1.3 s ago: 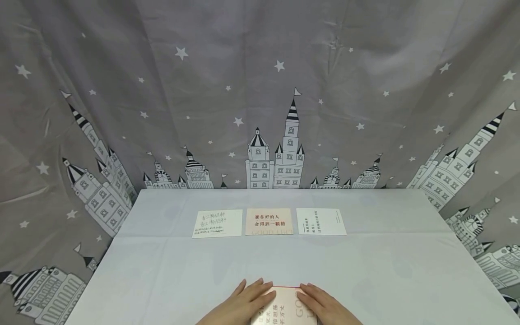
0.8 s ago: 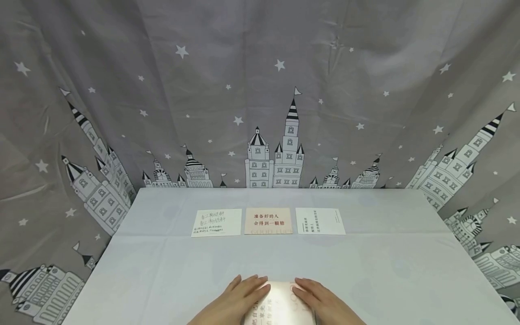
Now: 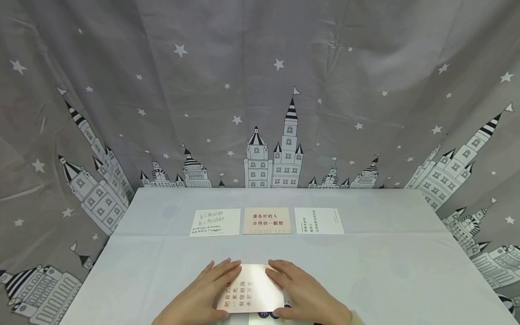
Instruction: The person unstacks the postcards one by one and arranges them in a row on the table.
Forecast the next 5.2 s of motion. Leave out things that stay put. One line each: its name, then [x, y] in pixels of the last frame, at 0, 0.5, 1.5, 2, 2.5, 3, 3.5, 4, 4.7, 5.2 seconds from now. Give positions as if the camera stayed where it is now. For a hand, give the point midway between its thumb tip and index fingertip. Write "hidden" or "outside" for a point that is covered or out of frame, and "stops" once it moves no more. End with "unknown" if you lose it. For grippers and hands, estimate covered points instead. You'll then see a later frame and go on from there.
pink GOOD LUCK postcard: [252, 288] [233, 280] [205, 270] [193, 267] [185, 266] [182, 265] stops
left hand: [225, 289] [208, 281] [180, 272] [169, 270] [162, 269] [158, 268] [159, 269] [163, 266] [189, 259] [208, 269]
right hand: [260, 288] [243, 279] [213, 269] [200, 266] [193, 266] [189, 266] [189, 266] [196, 262] [221, 257] [243, 259]

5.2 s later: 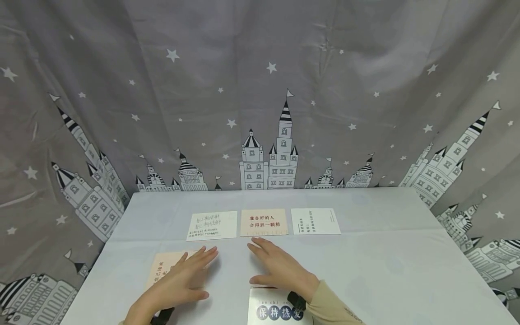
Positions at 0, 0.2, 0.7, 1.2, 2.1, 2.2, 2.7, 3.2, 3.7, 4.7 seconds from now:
white postcard with blue circles: [280, 312] [280, 312] [280, 312] [280, 312] [280, 312] [280, 312] [276, 313] [270, 308] [263, 298] [249, 276]
left hand: [205, 272] [213, 276] [238, 292] [259, 309] [260, 314] [259, 314] [259, 315] [255, 311] [241, 301] [225, 280]
right hand: [240, 261] [247, 264] [265, 272] [281, 290] [283, 314] [283, 315] [285, 315] [281, 311] [274, 298] [261, 276]

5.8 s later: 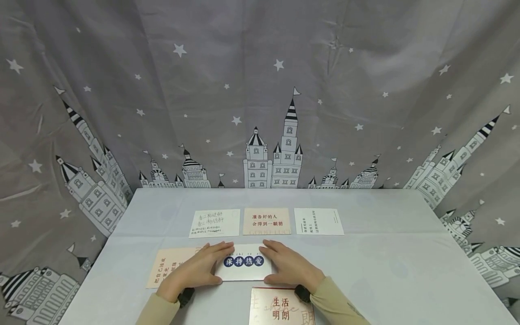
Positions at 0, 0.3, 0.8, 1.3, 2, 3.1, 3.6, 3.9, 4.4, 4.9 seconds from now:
left hand: [220, 264] [218, 263] [217, 264] [221, 265] [247, 295] [260, 312] stops
right hand: [253, 262] [251, 261] [251, 261] [256, 264] [276, 280] [280, 313] stops

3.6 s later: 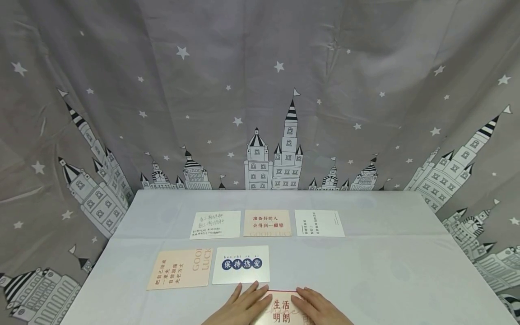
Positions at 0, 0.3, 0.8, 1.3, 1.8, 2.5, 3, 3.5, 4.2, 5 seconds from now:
pink postcard with four large red characters: [282, 314] [282, 315] [282, 315] [283, 314] [288, 308] [298, 287] [302, 279] [304, 271] [305, 262] [303, 259]
left hand: [261, 313] [262, 313] [262, 314] [262, 314] [268, 309] [272, 290] [276, 280] [278, 272] [280, 264] [279, 263]
right hand: [281, 315] [282, 316] [282, 315] [284, 315] [291, 310] [304, 292] [306, 282] [308, 273] [310, 263] [307, 263]

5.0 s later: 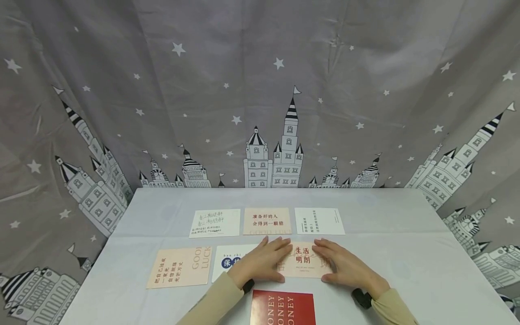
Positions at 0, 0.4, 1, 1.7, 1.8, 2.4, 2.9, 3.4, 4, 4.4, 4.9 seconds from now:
left hand: [279, 262] [272, 267] [261, 299] [257, 308] [257, 308] [259, 311] [260, 315] [260, 316] [266, 316] stops
right hand: [307, 261] [306, 262] [301, 278] [286, 310] [285, 312] [279, 317] [279, 322] [280, 321] [279, 321] [278, 321] [280, 315]

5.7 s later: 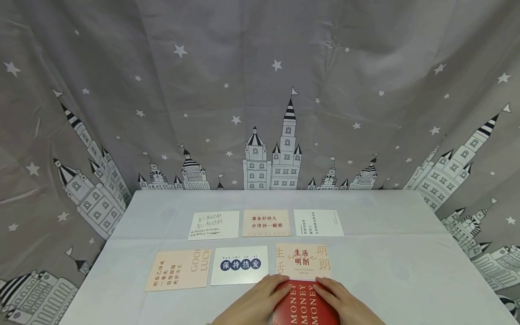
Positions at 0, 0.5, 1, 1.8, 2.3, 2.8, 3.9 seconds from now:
red MONEY postcard: [304, 305] [316, 294] [328, 285] [343, 275] [354, 268] [363, 264] [368, 265]
left hand: [285, 305] [291, 293] [300, 283] [317, 274] [327, 268] [336, 264] [343, 263]
right hand: [302, 308] [314, 298] [330, 288] [343, 277] [353, 269] [362, 266] [366, 266]

